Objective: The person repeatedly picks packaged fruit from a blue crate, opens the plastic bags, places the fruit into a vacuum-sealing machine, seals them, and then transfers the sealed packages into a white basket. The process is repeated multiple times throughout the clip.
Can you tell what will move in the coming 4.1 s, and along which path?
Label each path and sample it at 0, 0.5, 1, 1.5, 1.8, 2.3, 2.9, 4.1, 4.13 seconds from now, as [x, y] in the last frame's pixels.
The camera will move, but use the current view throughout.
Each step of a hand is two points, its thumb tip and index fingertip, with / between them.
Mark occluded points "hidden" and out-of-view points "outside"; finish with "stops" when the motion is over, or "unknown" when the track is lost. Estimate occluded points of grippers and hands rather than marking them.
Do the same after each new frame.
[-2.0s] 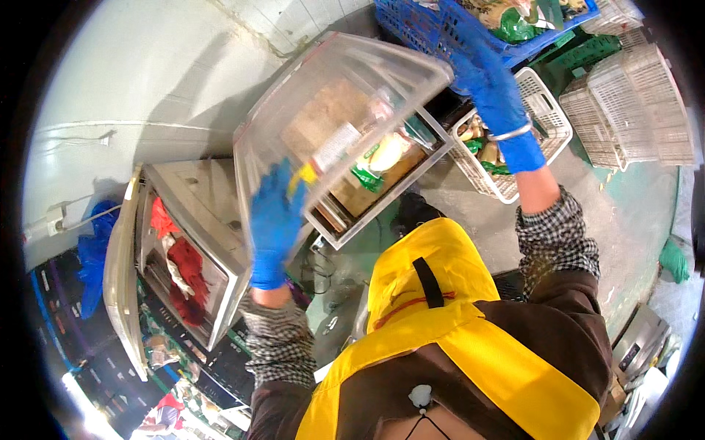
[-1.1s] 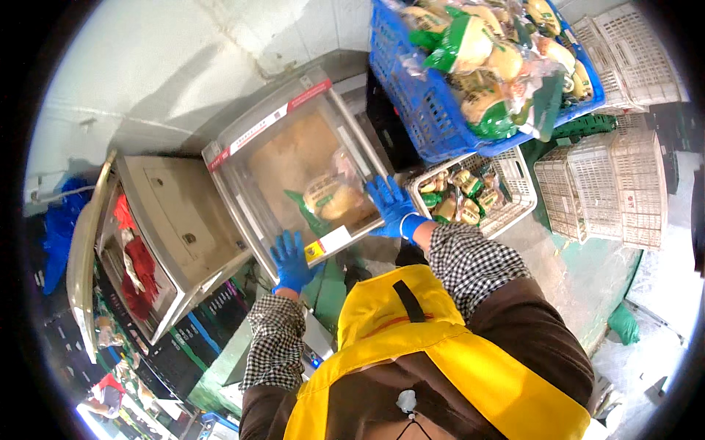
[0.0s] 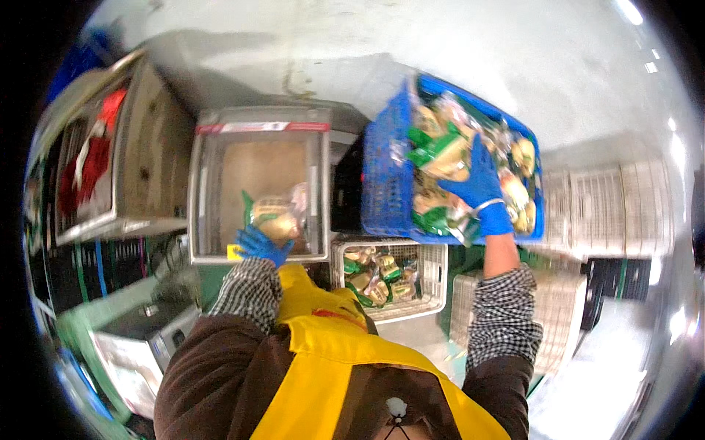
green and clear bag of lotus root: [454, 170] [456, 155] [495, 206] [508, 260] [515, 281] [426, 280] [252, 263] [248, 238] [248, 238]
right hand: [442, 181]/[479, 135] [454, 154]/[460, 133] [516, 198]/[499, 156] [545, 262]/[539, 225] [548, 282]/[538, 244] [464, 263]/[440, 233] [281, 247]/[283, 251] [255, 234]/[263, 235] [254, 234]/[261, 234]

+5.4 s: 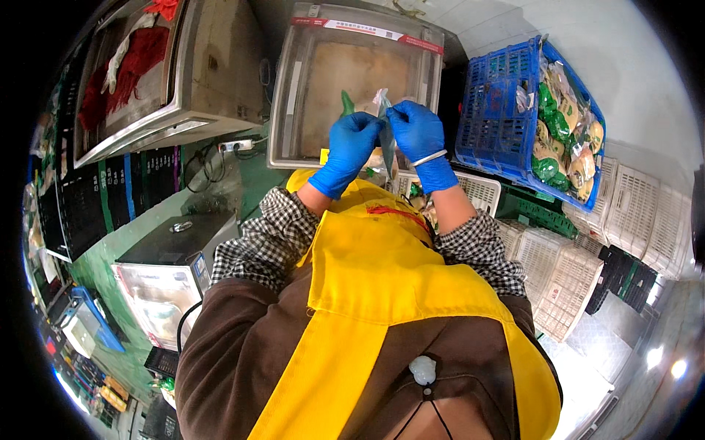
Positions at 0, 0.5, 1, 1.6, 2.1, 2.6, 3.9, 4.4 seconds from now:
green and clear bag of lotus root: [384, 137] [379, 139] [372, 140] [362, 140] [362, 144] [363, 143] [453, 126] [512, 220]
left hand: [377, 122]/[382, 126] [372, 120]/[374, 122] [361, 127]/[362, 129] [360, 168]/[361, 177] [359, 177]/[362, 180] [355, 161]/[357, 164] [509, 188]/[510, 190] [504, 171]/[505, 154]
right hand: [392, 113]/[395, 115] [387, 170]/[391, 171] [371, 173]/[376, 179] [372, 171]/[375, 173] [371, 173]/[376, 173] [370, 163]/[372, 163] [428, 164]/[444, 131] [516, 224]/[525, 193]

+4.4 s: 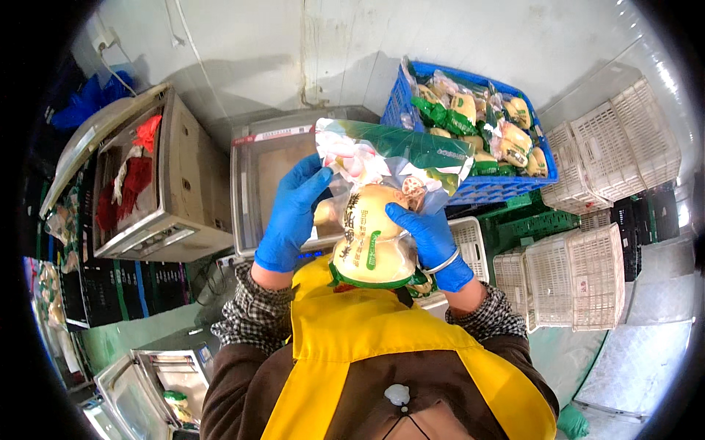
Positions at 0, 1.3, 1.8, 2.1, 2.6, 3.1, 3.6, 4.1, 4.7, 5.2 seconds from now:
green and clear bag of lotus root: [380, 207] [385, 252] [389, 250] [391, 250] [397, 247] [395, 247] [400, 251] [404, 269] [405, 298] [361, 350]
left hand: [325, 167]/[332, 158] [361, 253]/[378, 244] [366, 242]/[389, 239] [375, 243]/[395, 240] [383, 246]/[399, 246] [381, 246]/[398, 246] [384, 236]/[383, 220] [358, 222]/[358, 217] [320, 256]/[345, 251] [277, 326]/[288, 319]
right hand: [387, 209]/[394, 183] [408, 246]/[412, 225] [449, 201]/[448, 202] [458, 199]/[454, 196] [467, 199]/[462, 198] [464, 205]/[452, 203] [411, 293]/[405, 270] [420, 311]/[411, 289] [415, 336]/[409, 313] [380, 384]/[375, 362]

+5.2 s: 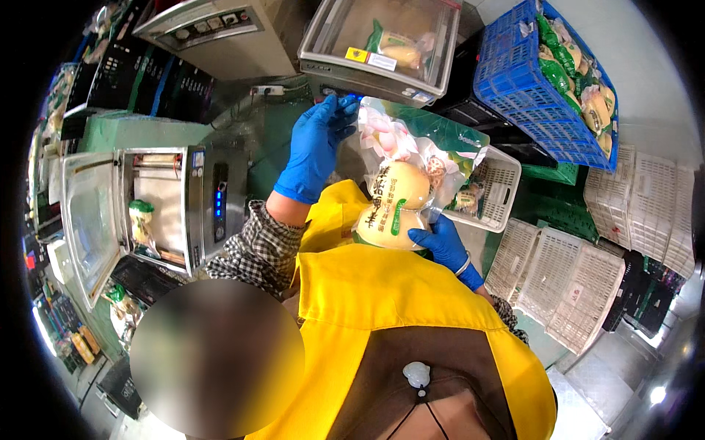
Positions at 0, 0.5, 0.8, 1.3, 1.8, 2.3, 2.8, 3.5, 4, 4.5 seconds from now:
green and clear bag of lotus root: [408, 178] [371, 209] [373, 215] [439, 220] [459, 224] [474, 196] [475, 197] hidden hidden hidden
left hand: [331, 101]/[348, 101] [348, 179]/[363, 176] [352, 189]/[363, 185] [388, 187]/[400, 201] [346, 265]/[333, 255] [359, 287]/[342, 276] [365, 259]/[348, 243] [315, 186]/[307, 192] [201, 203]/[208, 206] [163, 317]/[162, 332]
right hand: [408, 233]/[409, 207] [378, 251]/[377, 233] [383, 250]/[378, 237] [459, 228]/[436, 225] [460, 220]/[450, 224] [457, 203]/[469, 204] [435, 231]/[435, 236] [431, 173]/[433, 174] [244, 101]/[245, 102] [152, 196]/[138, 196]

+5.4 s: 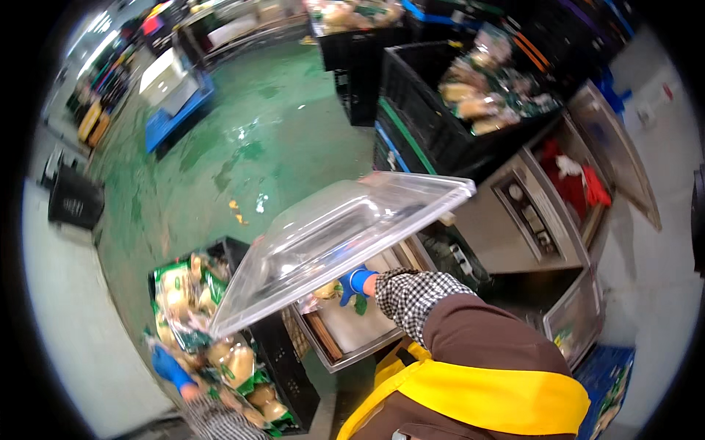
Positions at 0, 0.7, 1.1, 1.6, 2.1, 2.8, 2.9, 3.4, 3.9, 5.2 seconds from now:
green and clear bag of lotus root: [331, 290] [367, 299] [396, 279] [580, 159] [557, 199] hidden hidden hidden hidden hidden
green and clear bag of lotus root: [185, 339] [311, 385] [353, 330] [370, 289] [358, 282] [362, 277] [350, 275] [340, 274] [329, 286] [304, 310]
left hand: [156, 343]/[153, 344] [278, 419]/[272, 405] [321, 352]/[314, 343] [336, 304]/[338, 293] [331, 302]/[332, 292] [356, 312]/[358, 309] [351, 311]/[353, 307] [335, 308]/[338, 304] [336, 319]/[340, 317] [273, 419]/[271, 421]
right hand: [345, 304]/[333, 269] [370, 313]/[365, 295] [390, 294]/[392, 287] [587, 168]/[583, 164] [445, 218]/[440, 218] [333, 247]/[334, 247] [320, 244]/[321, 243] [305, 248]/[307, 243] [286, 260]/[286, 257] [232, 407]/[225, 403]

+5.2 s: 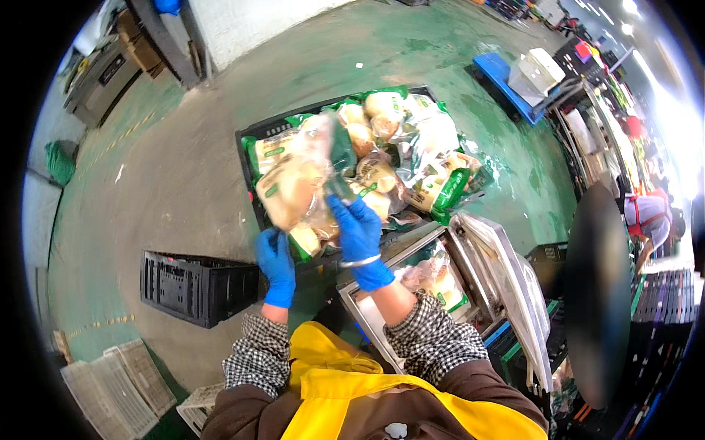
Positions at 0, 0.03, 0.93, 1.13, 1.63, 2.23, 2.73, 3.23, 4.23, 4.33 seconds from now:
green and clear bag of lotus root: [300, 176] [299, 176] [414, 339] [405, 322] [396, 309] [398, 309] [400, 306] stops
left hand: [283, 235]/[277, 231] [281, 235]/[277, 231] [373, 339]/[377, 337] [367, 321]/[370, 321] [365, 310]/[366, 314] [369, 310]/[364, 292] [380, 305]/[373, 283] [387, 305]/[378, 283] stops
right hand: [332, 203]/[332, 191] [327, 208]/[327, 194] [444, 334]/[442, 331] [427, 298]/[425, 296] [405, 270]/[407, 270] [407, 267]/[416, 267] [408, 262]/[416, 261] [412, 261]/[409, 254] [413, 271]/[419, 268] [414, 269]/[419, 267]

